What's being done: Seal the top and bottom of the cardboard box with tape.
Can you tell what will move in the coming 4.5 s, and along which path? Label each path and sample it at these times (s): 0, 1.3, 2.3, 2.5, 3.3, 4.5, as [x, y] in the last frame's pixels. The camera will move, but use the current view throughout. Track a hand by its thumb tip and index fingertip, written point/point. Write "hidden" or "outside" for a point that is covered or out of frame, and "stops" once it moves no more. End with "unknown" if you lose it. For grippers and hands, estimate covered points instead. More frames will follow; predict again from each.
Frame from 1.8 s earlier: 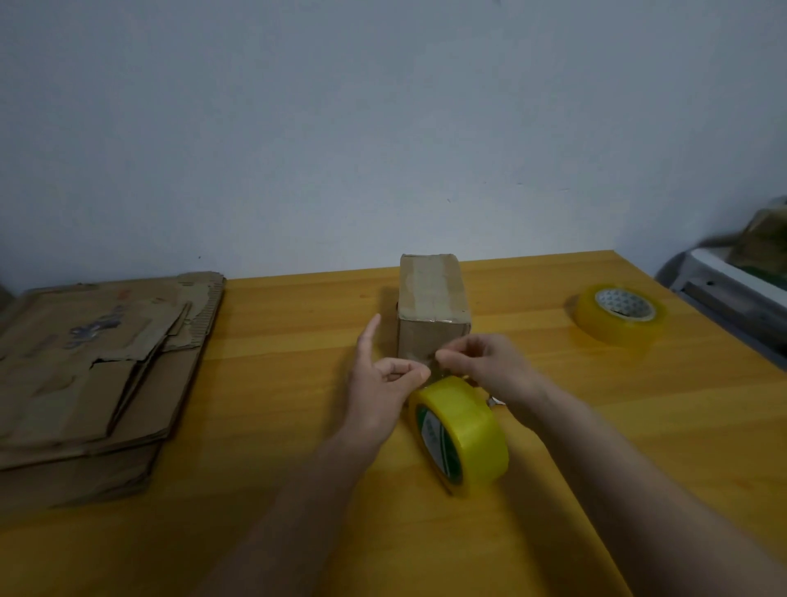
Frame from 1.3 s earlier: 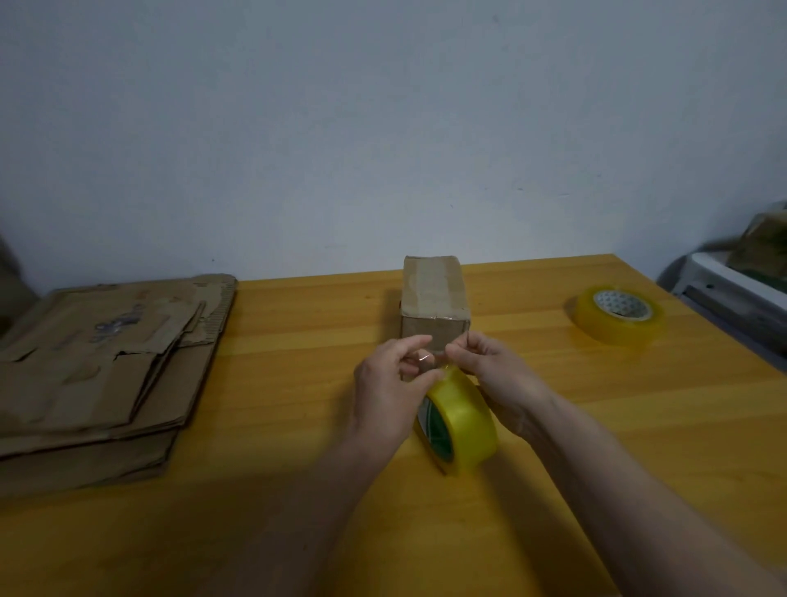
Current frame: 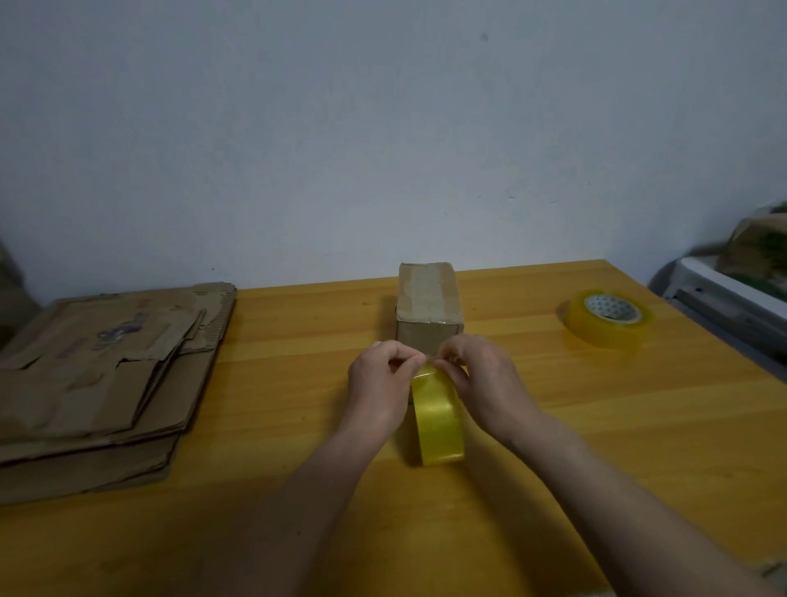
small cardboard box: [429, 313] [431, 323] [396, 368] [396, 367] [399, 359] [410, 381]
yellow tape roll with green core: [438, 415] [602, 397] [602, 397] [602, 397] [602, 397] [567, 406]
left hand: [420, 355]/[426, 360] [406, 366]/[415, 320] [393, 377]/[404, 360] [391, 376]/[402, 362] [400, 373]/[405, 363] [524, 447]/[487, 370]
right hand: [437, 358]/[437, 361] [429, 355]/[433, 313] [393, 328]/[391, 323] [379, 320]/[382, 301] [396, 308]/[401, 292] [570, 436]/[564, 406]

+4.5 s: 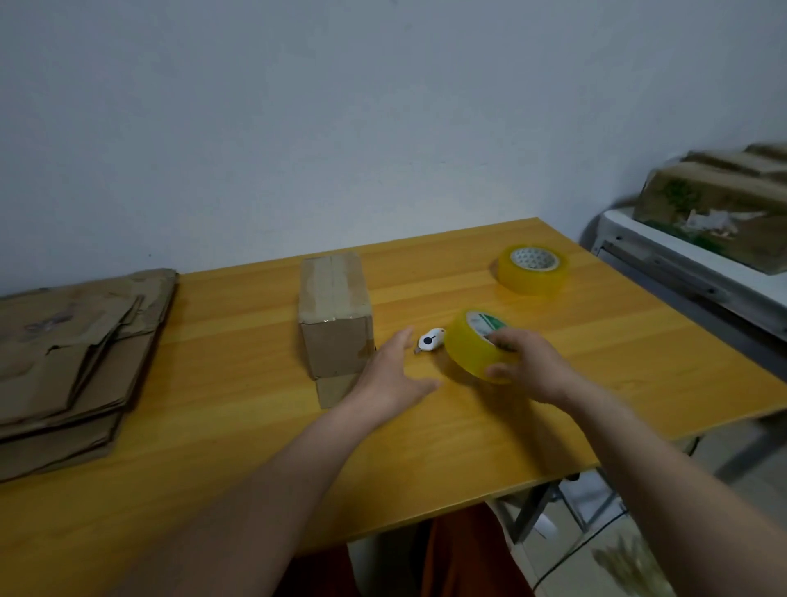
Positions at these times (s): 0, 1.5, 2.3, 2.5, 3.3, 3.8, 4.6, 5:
yellow tape roll with green core: [483, 345] [395, 273] [357, 281] [347, 262] [312, 242] [321, 259] [317, 278] [341, 297]
left hand: [442, 382]/[411, 321] [367, 239]/[376, 256] [333, 267]/[339, 255] [341, 275]/[350, 295] [310, 254]/[292, 215] [325, 285]/[318, 239] [300, 299]/[325, 253] [313, 256]/[320, 206]
right hand: [485, 370]/[481, 346] [416, 246]/[399, 261] [365, 293]/[352, 282] [348, 270]/[342, 264] [360, 228]/[365, 192] [315, 254]/[318, 207] [364, 243]/[361, 247] [360, 233]/[358, 236]

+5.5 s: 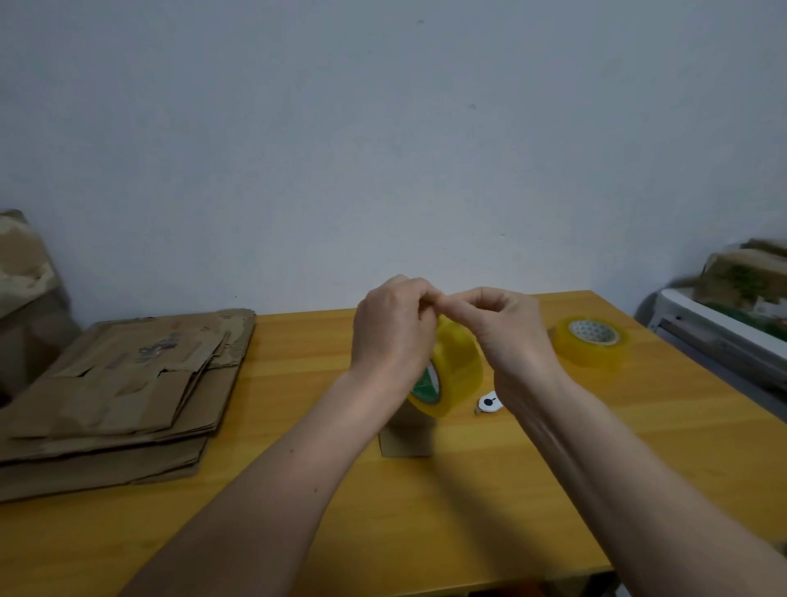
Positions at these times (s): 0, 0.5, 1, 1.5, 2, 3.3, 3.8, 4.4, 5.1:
small cardboard box: [407, 431] [407, 431] [407, 431] [407, 431] [407, 431] [387, 343] [422, 349] [436, 350] [449, 346]
yellow tape roll with green core: [446, 367] [470, 301] [501, 328] [508, 363] [506, 368] [436, 396] [424, 418] [412, 421] [411, 422]
small white box cutter: [491, 402] [491, 402] [491, 402] [491, 402] [491, 402] [491, 402] [491, 402] [482, 405] [422, 339]
left hand: [428, 297]/[442, 295] [397, 287]/[396, 283] [356, 318]/[354, 321] [348, 359]/[342, 368] [358, 355]/[354, 364] [395, 342]/[363, 344] [408, 361]/[385, 323] [416, 371]/[398, 324] [428, 368]/[409, 376]
right hand: [437, 298]/[436, 303] [471, 323]/[490, 311] [523, 342]/[534, 292] [539, 368]/[531, 331] [536, 368]/[525, 339] [437, 404]/[449, 381] [413, 412]/[409, 404] [489, 406]/[474, 393] [420, 347]/[422, 357]

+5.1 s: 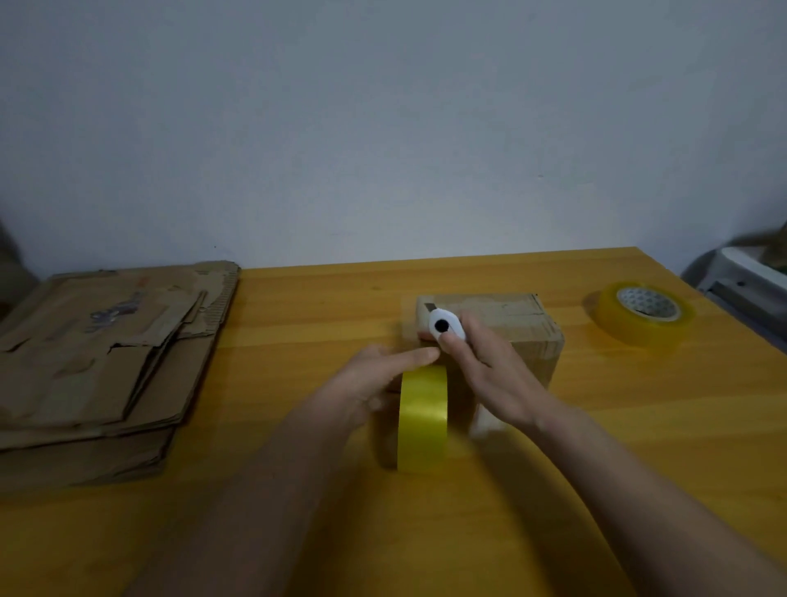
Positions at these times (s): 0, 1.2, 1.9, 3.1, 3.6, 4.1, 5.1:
small cardboard box: [494, 337] [494, 337] [494, 337] [494, 337] [494, 337] [494, 337] [445, 360]
yellow tape roll with green core: [423, 416] [438, 447] [437, 444] [440, 458] [443, 471] [436, 473] [585, 453]
small white box cutter: [445, 325] [442, 333] [470, 364] [491, 424] stops
left hand: [450, 359]/[421, 358] [429, 374]/[425, 373] [422, 371]/[413, 356] [416, 376]/[395, 367] [423, 384]/[413, 342] [429, 372]/[427, 375] [415, 322]/[422, 341]
right hand: [440, 331]/[442, 343] [445, 334]/[441, 330] [481, 369]/[467, 349] [431, 352]/[432, 366] [438, 371]/[437, 380] [422, 402]/[466, 375] [464, 328]/[462, 314]

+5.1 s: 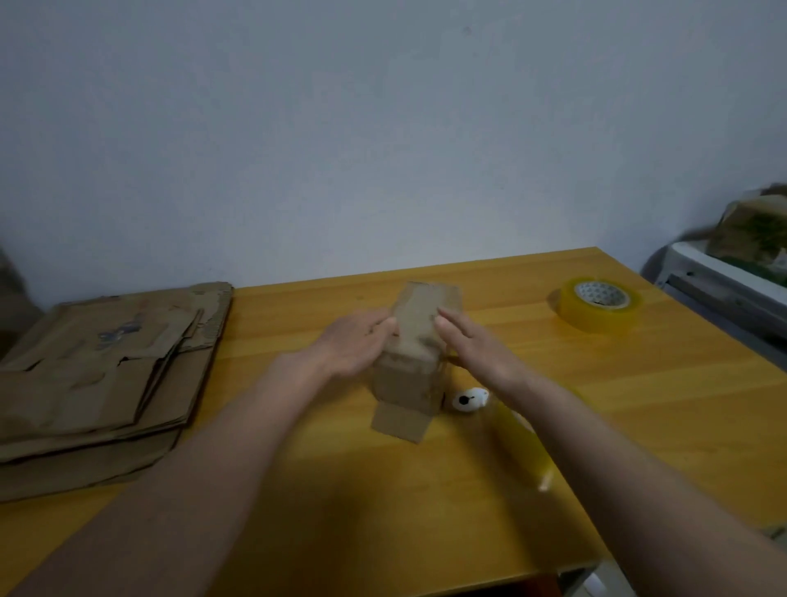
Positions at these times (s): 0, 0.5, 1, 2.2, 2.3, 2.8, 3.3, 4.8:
small cardboard box: [416, 348] [379, 348] [375, 346] [367, 340] [354, 347] [352, 380] [376, 355] [376, 343]
yellow tape roll with green core: [531, 437] [531, 437] [531, 437] [531, 437] [531, 437] [531, 437] [531, 437] [486, 392]
left hand: [390, 319]/[398, 336] [380, 362]/[372, 346] [383, 391]/[375, 339] [375, 342]/[358, 335] [345, 302]/[337, 314] [318, 354]/[352, 316] [394, 370]/[411, 333] [449, 384]/[438, 383]
right hand: [430, 319]/[430, 310] [389, 364]/[381, 331] [381, 377]/[380, 334] [386, 330]/[382, 321] [390, 331]/[379, 330] [398, 326]/[414, 313] [414, 345]/[411, 347] [476, 408]/[484, 381]

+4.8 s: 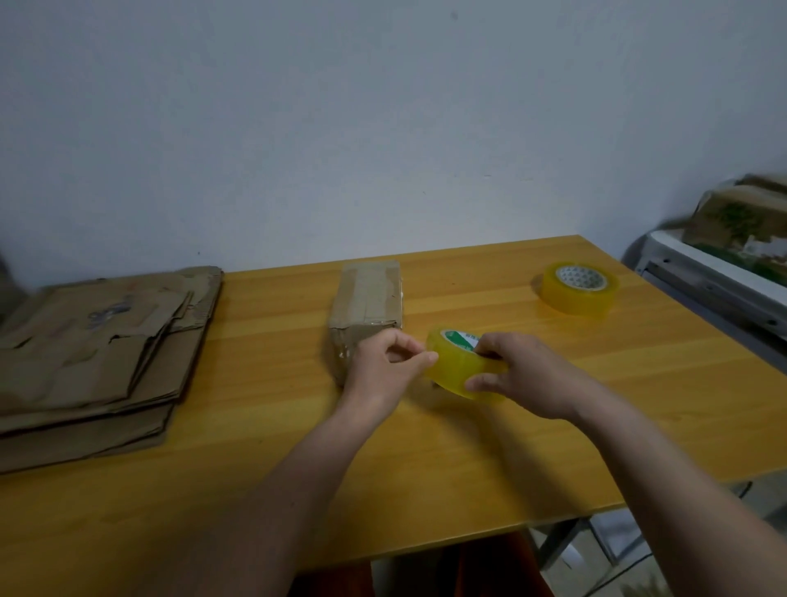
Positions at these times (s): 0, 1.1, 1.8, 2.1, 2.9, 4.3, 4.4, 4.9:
small cardboard box: [368, 314] [368, 314] [368, 314] [368, 314] [397, 315] [408, 316] [402, 317] [413, 304]
yellow tape roll with green core: [469, 362] [451, 333] [454, 324] [438, 348] [385, 389] [381, 402] [380, 413] [380, 393]
small white box cutter: [452, 372] [452, 372] [452, 372] hidden hidden [380, 318] [378, 330] [380, 282]
left hand: [434, 355]/[423, 355] [340, 332]/[345, 338] [312, 303]/[309, 321] [326, 322]/[323, 336] [387, 334]/[359, 312] [384, 368]/[368, 361] [382, 366]/[370, 374] [392, 352]/[373, 337]
right hand: [459, 377]/[467, 353] [476, 345]/[464, 310] [478, 316]/[468, 292] [458, 338]/[452, 316] [392, 354]/[386, 373] [378, 322]/[388, 333] [375, 333]/[387, 342] [383, 282]/[392, 292]

